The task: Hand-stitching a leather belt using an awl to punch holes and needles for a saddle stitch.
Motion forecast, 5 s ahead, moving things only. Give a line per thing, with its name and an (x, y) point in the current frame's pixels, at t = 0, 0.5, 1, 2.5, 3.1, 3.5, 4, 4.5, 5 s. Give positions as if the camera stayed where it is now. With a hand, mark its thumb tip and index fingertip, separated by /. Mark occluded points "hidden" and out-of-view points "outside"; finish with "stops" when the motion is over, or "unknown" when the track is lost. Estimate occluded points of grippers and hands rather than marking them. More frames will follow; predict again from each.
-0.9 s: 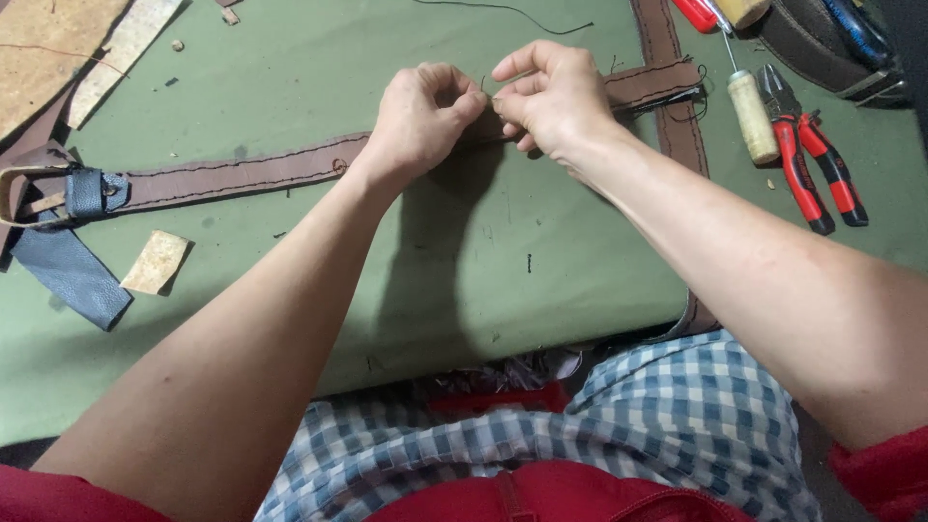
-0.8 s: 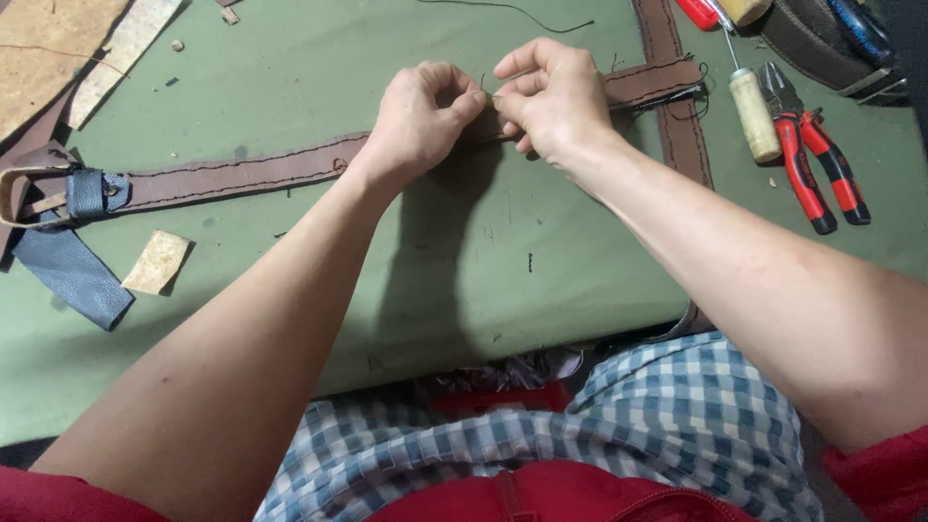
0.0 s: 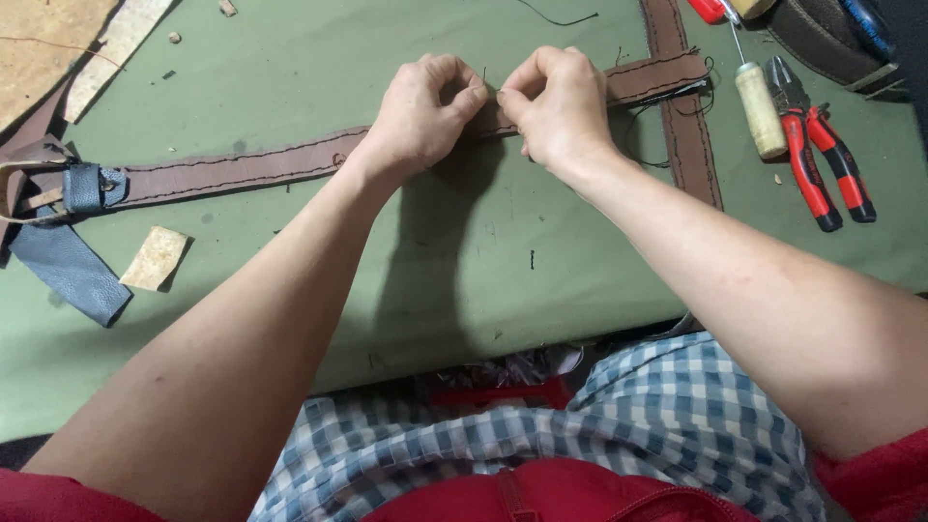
right hand: (506, 96)/(511, 104) (513, 99)/(518, 103) (507, 94)/(507, 100) (503, 94)/(502, 108) (509, 91)/(505, 98) (527, 99)/(514, 112) (500, 101)/(512, 110) stops

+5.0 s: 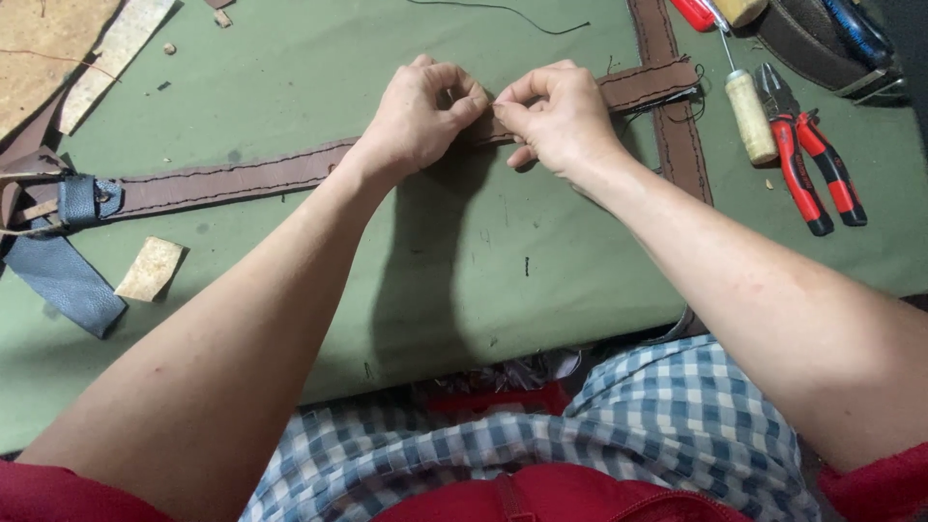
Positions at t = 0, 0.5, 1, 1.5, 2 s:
left hand: (476, 100)/(480, 107) (461, 99)/(457, 111) (440, 114)/(443, 113) (435, 118)/(439, 121) (437, 118)/(440, 122)
right hand: (491, 106)/(503, 119) (515, 111)/(517, 109) (520, 114)/(522, 111) stops

